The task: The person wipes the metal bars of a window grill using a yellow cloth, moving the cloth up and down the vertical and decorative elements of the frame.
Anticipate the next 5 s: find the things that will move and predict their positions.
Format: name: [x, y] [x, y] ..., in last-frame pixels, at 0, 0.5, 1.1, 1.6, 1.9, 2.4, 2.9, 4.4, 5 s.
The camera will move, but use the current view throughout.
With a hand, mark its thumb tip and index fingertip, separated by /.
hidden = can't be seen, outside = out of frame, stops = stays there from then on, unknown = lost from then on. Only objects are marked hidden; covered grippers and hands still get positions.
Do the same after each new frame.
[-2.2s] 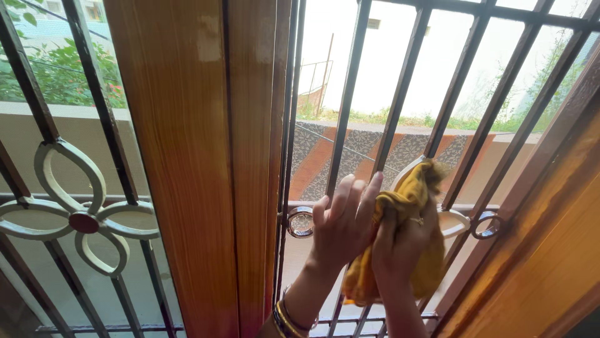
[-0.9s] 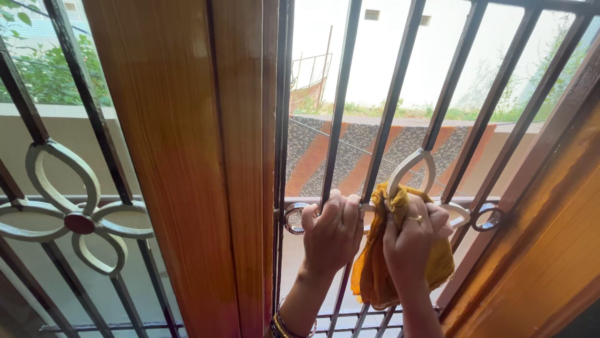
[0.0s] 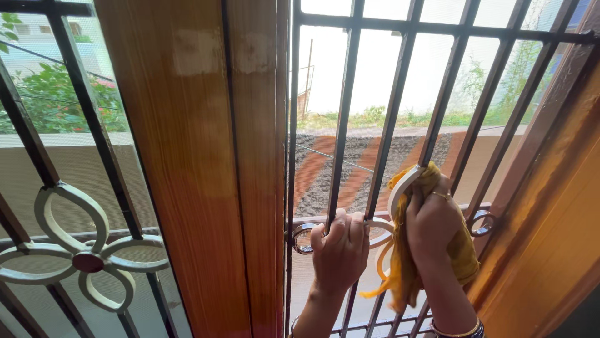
yellow cloth: [424, 235] [420, 238] [419, 263] [415, 257] [407, 262] [430, 242] [445, 234] [422, 249] [413, 261]
right hand: [414, 184]/[432, 182] [419, 182]/[427, 191] [395, 254]/[403, 229] [406, 217]/[420, 213] [400, 245]/[412, 231] [440, 214]/[447, 209] [427, 216]/[459, 196] [413, 231]/[425, 216] [411, 237]/[423, 223]

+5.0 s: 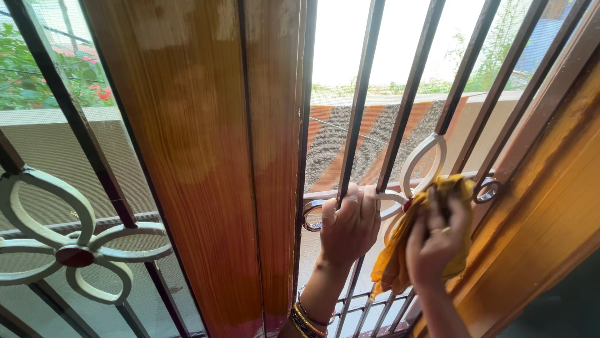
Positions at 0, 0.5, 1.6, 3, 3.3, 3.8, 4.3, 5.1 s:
yellow cloth: [424, 233] [411, 243] [452, 215] [483, 226] [477, 211] [466, 216] [463, 231] [478, 223]
left hand: [376, 200]/[368, 189] [372, 199]/[364, 187] [376, 197]/[369, 187] [383, 201]/[374, 187] [381, 203]/[372, 189] [383, 202]/[373, 189] [389, 203]/[379, 185] [453, 207]/[463, 190]
right hand: [421, 209]/[434, 194] [418, 209]/[429, 200] [455, 210]/[475, 182] [498, 219]/[508, 212] [469, 205]/[502, 182] [482, 189]/[490, 183] [470, 205]/[472, 209] [482, 205]/[478, 202]

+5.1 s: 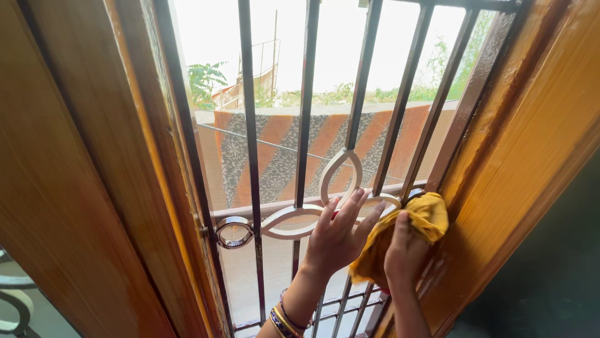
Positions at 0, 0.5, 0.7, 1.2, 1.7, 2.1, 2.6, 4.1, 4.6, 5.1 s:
yellow cloth: [401, 235] [377, 260] [360, 242] [347, 243] [352, 248] [359, 248] [345, 251] [354, 261] [340, 307] [283, 272]
left hand: [366, 221]/[376, 204] [339, 249]/[347, 238] [342, 278]/[344, 269] [405, 295]/[404, 263] [380, 253]/[374, 221] [384, 228]/[380, 209] [359, 235]/[359, 223] [357, 244]/[367, 224] [320, 282]/[320, 270] [303, 252]/[300, 231]
right hand: [404, 216]/[403, 213] [378, 251]/[387, 232] [343, 235]/[359, 217] [344, 242]/[355, 215] [443, 189]/[454, 171] [417, 143]/[435, 128] [415, 145]/[417, 139] stops

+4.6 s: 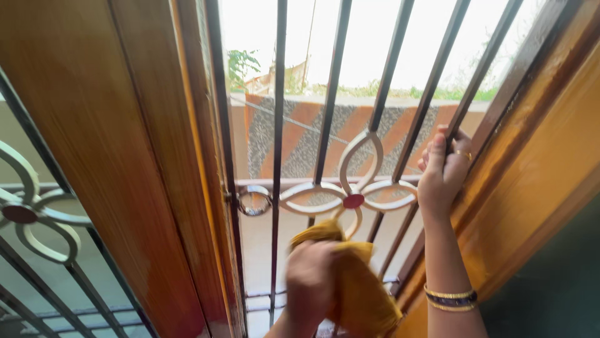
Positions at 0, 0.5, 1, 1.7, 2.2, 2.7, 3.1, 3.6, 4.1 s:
yellow cloth: [349, 280] [298, 242] [302, 240] [286, 247] [299, 252] [258, 260] [258, 260] [252, 259] [273, 264]
left hand: [332, 255]/[333, 244] [319, 226]/[317, 207] [319, 212]/[320, 195] [294, 227]/[302, 208] [324, 218]/[327, 198] [266, 237]/[264, 218] [271, 212]/[263, 203] [259, 221]/[257, 208] [270, 229]/[271, 222]
right hand: [440, 137]/[438, 132] [436, 138]/[437, 131] [363, 194]/[388, 168] [370, 201]/[381, 179] [369, 199]/[380, 178] [367, 203]/[377, 181] stops

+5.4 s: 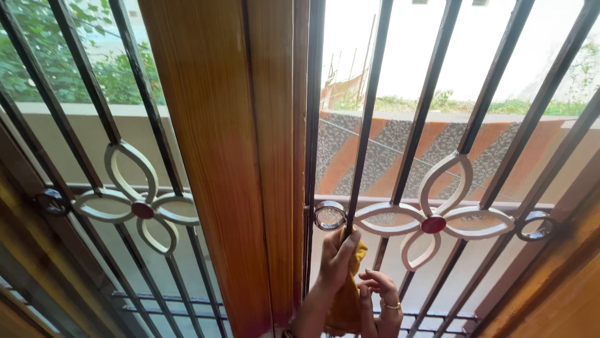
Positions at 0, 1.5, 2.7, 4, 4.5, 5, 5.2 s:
yellow cloth: [347, 291] [352, 278] [336, 300] [383, 337] [386, 283] [387, 268] [388, 270]
left hand: [355, 234]/[358, 242] [350, 247]/[354, 263] [345, 276]/[348, 281] [338, 279]/[335, 264] [351, 240]/[353, 247] stops

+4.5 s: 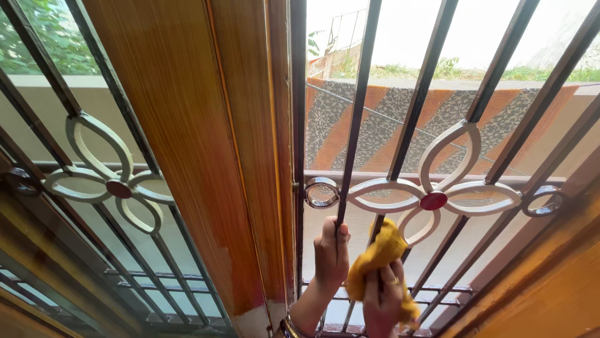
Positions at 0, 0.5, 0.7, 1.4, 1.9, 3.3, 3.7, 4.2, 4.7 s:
yellow cloth: [380, 268] [380, 253] [381, 256] [365, 274] [370, 250] [364, 294] [415, 321] [429, 281] [391, 267]
right hand: [375, 267]/[378, 253] [367, 211]/[380, 228] [368, 214]/[378, 233] [357, 254]/[366, 257] [367, 216]/[376, 241] [353, 276]/[356, 277] [393, 289]/[399, 281] [449, 269]/[457, 267] [400, 264]/[417, 248]

